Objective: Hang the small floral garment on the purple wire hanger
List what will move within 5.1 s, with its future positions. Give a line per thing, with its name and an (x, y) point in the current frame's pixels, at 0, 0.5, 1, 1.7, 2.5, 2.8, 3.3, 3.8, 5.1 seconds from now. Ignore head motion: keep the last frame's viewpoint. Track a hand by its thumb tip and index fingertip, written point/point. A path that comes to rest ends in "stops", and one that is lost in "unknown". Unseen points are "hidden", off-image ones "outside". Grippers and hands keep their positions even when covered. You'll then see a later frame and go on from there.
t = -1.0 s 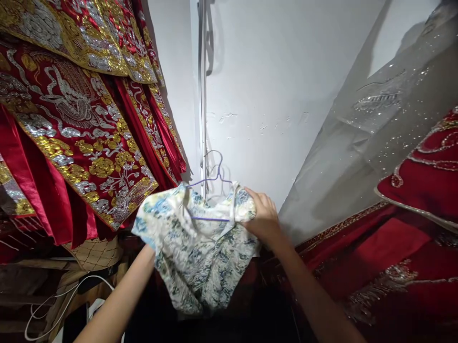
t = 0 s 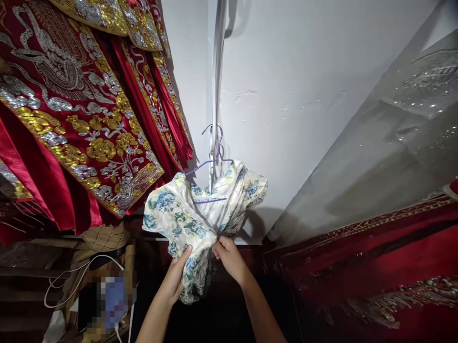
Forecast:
small floral garment: (200, 224) (229, 216) (227, 221) (203, 218) (211, 219) (227, 229) (230, 281) (203, 249) (232, 231)
purple wire hanger: (213, 171) (213, 171) (213, 171) (213, 171) (213, 171) (213, 171) (213, 171) (213, 171) (230, 170)
left hand: (191, 246)/(189, 239) (221, 257)/(222, 262) (222, 233)/(223, 225) (149, 190)/(154, 194) (167, 201)/(171, 195) (216, 228)/(219, 228) (227, 253)/(227, 254) (178, 239)/(169, 250) (185, 186)/(192, 180)
right hand: (211, 240)/(215, 253) (216, 243)/(219, 258) (226, 187)/(221, 200) (217, 243)/(220, 259) (219, 240)/(216, 252) (229, 237)/(220, 234) (230, 248)/(229, 248) (228, 194)/(223, 195) (285, 194)/(284, 180)

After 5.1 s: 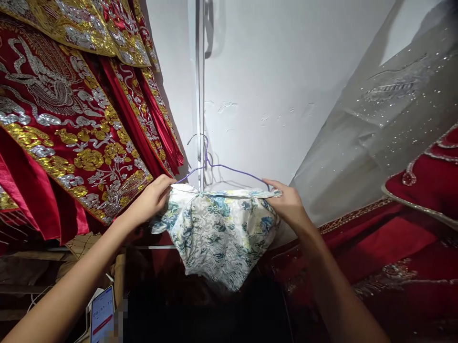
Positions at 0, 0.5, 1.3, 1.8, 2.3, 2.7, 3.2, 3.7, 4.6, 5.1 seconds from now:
small floral garment: (217, 233) (210, 236) (218, 223) (205, 298) (175, 269) (192, 235) (211, 226) (197, 210) (198, 228) (198, 216)
purple wire hanger: (211, 176) (198, 172) (215, 160) (183, 239) (157, 237) (178, 167) (193, 173) stops
left hand: (172, 192)/(179, 187) (170, 178)/(174, 178) (159, 174)/(152, 161) (194, 240)/(206, 237) (146, 229)/(144, 238) (166, 229)/(164, 212) (200, 240)/(201, 245) (214, 244)/(205, 241) (203, 191)/(187, 188) (197, 205)/(185, 202)

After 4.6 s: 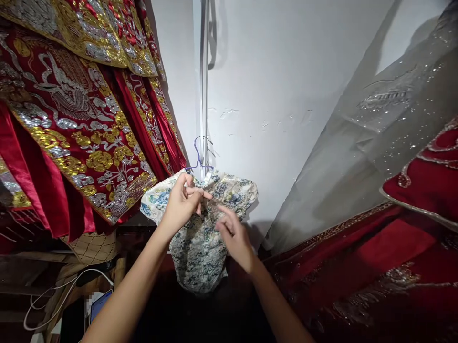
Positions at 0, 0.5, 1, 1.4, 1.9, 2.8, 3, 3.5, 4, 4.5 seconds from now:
small floral garment: (200, 229) (200, 217) (206, 223) (213, 223) (207, 231) (215, 229) (215, 228) (194, 250) (215, 264) (219, 285)
left hand: (206, 193)/(191, 189) (199, 206)/(187, 203) (204, 204)/(198, 178) (207, 217)/(208, 204) (193, 207)/(194, 206) (182, 177)/(184, 177) (168, 174)/(171, 177) (157, 220)/(160, 212) (226, 275)/(231, 271) (203, 283)/(208, 283)
right hand: (218, 226)/(217, 209) (204, 201)/(200, 203) (208, 181)/(205, 184) (265, 172)/(263, 172) (253, 215)/(255, 212) (255, 237)/(254, 227) (257, 234)/(259, 230) (229, 240)/(227, 239) (223, 238)/(217, 248) (201, 283)/(205, 278)

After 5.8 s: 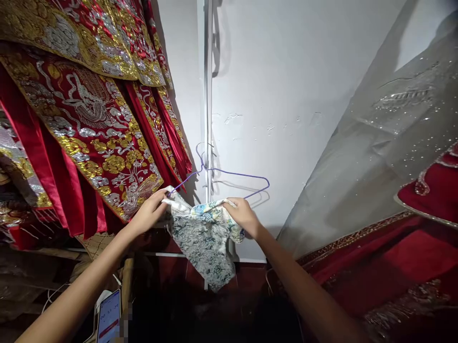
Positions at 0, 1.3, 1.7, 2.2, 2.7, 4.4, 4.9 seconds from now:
small floral garment: (203, 238) (212, 242) (216, 225) (186, 280) (204, 241) (194, 233) (217, 218)
purple wire hanger: (213, 184) (200, 180) (175, 179) (189, 231) (220, 186) (203, 185) (203, 185)
left hand: (169, 203)/(172, 204) (176, 187)/(178, 189) (174, 184)/(170, 191) (217, 207)/(227, 212) (166, 225)/(179, 224) (186, 262)/(179, 252) (223, 267)/(223, 275)
right hand: (224, 205)/(227, 213) (264, 202)/(250, 198) (264, 191)/(237, 204) (218, 242)/(220, 210) (251, 215)/(254, 193) (212, 246)/(213, 262) (221, 255)/(222, 276)

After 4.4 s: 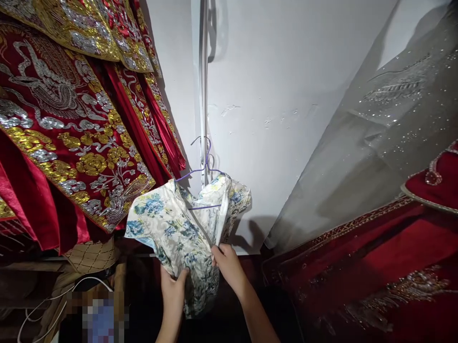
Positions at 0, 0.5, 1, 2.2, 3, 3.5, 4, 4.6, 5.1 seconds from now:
small floral garment: (192, 233) (215, 216) (213, 219) (200, 218) (232, 285) (209, 271) (197, 255) (215, 237) (226, 246)
purple wire hanger: (204, 183) (204, 183) (204, 183) (204, 183) (204, 183) (204, 183) (204, 183) (234, 190) (211, 176)
left hand: (184, 265)/(176, 254) (225, 267)/(225, 275) (221, 265)/(221, 273) (136, 211)/(132, 214) (241, 252)/(246, 252) (193, 273)/(193, 279) (163, 258)/(159, 261) (176, 196)/(185, 186) (168, 187)/(169, 189)
right hand: (212, 245)/(214, 262) (222, 254)/(224, 276) (220, 217)/(216, 229) (217, 234)/(215, 247) (244, 237)/(224, 247) (223, 222)/(217, 209) (224, 216)/(229, 222) (252, 215)/(255, 196) (259, 182)/(253, 185)

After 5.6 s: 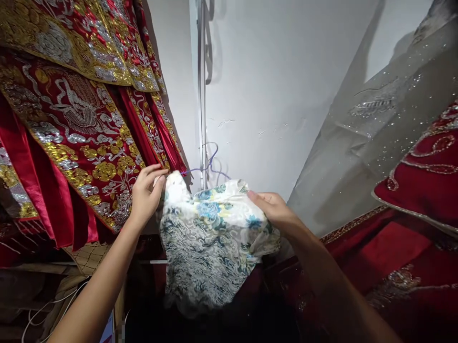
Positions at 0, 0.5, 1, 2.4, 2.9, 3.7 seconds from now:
small floral garment: (209, 240) (212, 289) (188, 266) (196, 224) (205, 233) (210, 224)
purple wire hanger: (206, 175) (211, 238) (172, 211) (203, 183) stops
left hand: (164, 180)/(170, 176) (217, 254)/(222, 244) (151, 209)/(151, 205) (219, 246)/(210, 222) (213, 188)/(210, 162) (191, 199)/(188, 190)
right hand: (248, 192)/(249, 209) (229, 285)/(227, 290) (233, 208)/(235, 221) (208, 261)/(198, 266) (216, 251)/(215, 262) (210, 191)/(208, 196)

